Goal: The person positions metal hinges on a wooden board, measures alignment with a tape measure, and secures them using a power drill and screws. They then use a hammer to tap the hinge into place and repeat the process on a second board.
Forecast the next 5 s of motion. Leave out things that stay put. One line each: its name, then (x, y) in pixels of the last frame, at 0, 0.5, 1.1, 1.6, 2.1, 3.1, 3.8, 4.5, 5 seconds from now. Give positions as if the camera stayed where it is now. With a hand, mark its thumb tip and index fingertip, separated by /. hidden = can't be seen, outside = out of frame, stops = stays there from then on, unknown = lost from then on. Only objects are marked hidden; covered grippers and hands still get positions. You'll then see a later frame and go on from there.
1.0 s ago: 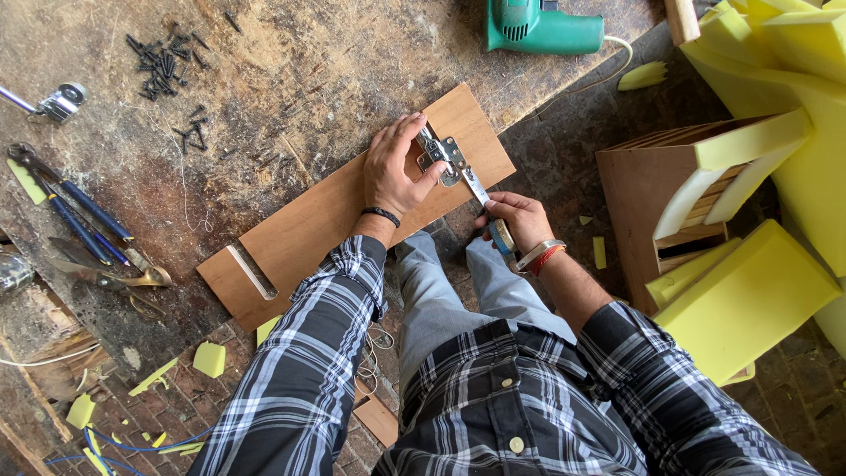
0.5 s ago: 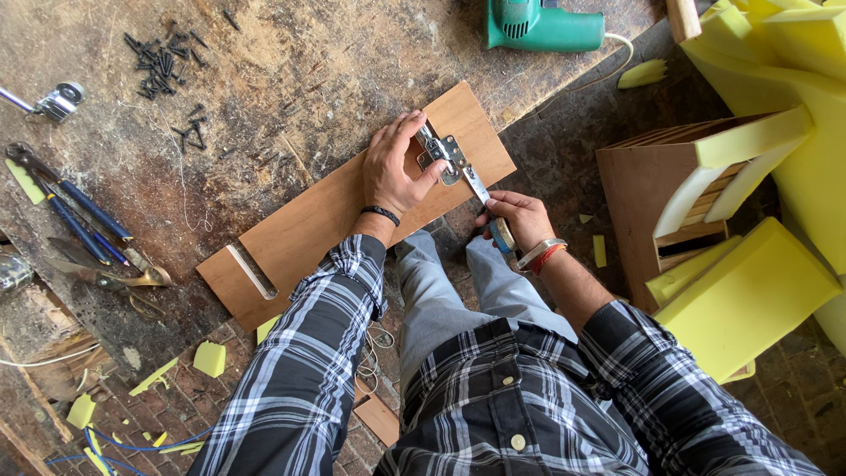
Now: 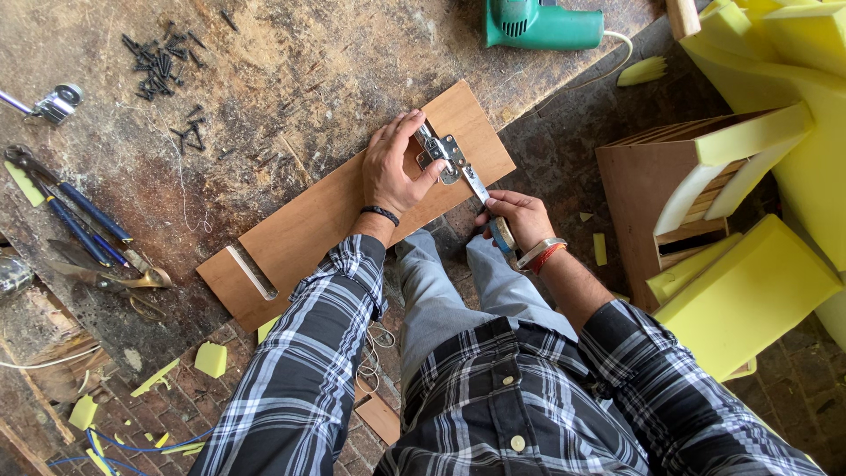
blue tape measure: (501, 235) (501, 235) (482, 252) (474, 250) (475, 250) (413, 158) (237, 50) stops
green power drill: (531, 21) (531, 21) (531, 21) (531, 21) (531, 21) (531, 21) (574, 32) (564, 187) (550, 201)
black screw: hidden hidden hidden hidden hidden hidden hidden (228, 148) (287, 123)
left hand: (444, 160)/(420, 113) (444, 160)/(421, 112) (443, 159)/(420, 112) (443, 161)/(420, 113) (445, 161)/(421, 112) (417, 150)/(423, 143) (236, 132)/(208, 114) (234, 147)/(222, 144) (281, 121)/(282, 120)
right hand: (492, 200)/(482, 195) (491, 200)/(480, 197) (470, 220)/(463, 225) (463, 217)/(454, 220) (465, 216)/(454, 220) (453, 132)/(465, 80) (581, 106)/(613, 75) (562, 250)/(570, 235) (550, 262)/(561, 241)

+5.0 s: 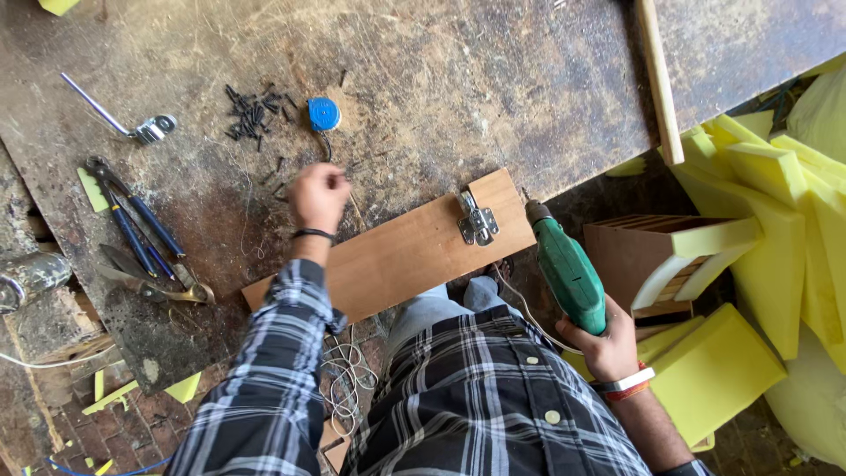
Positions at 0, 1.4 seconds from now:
green power drill: (568, 274) (524, 265)
black screw: (344, 173) (299, 199)
left hand: (339, 171)/(340, 170) (300, 201)/(291, 199)
right hand: (561, 323)/(571, 307) (527, 314)/(529, 297)

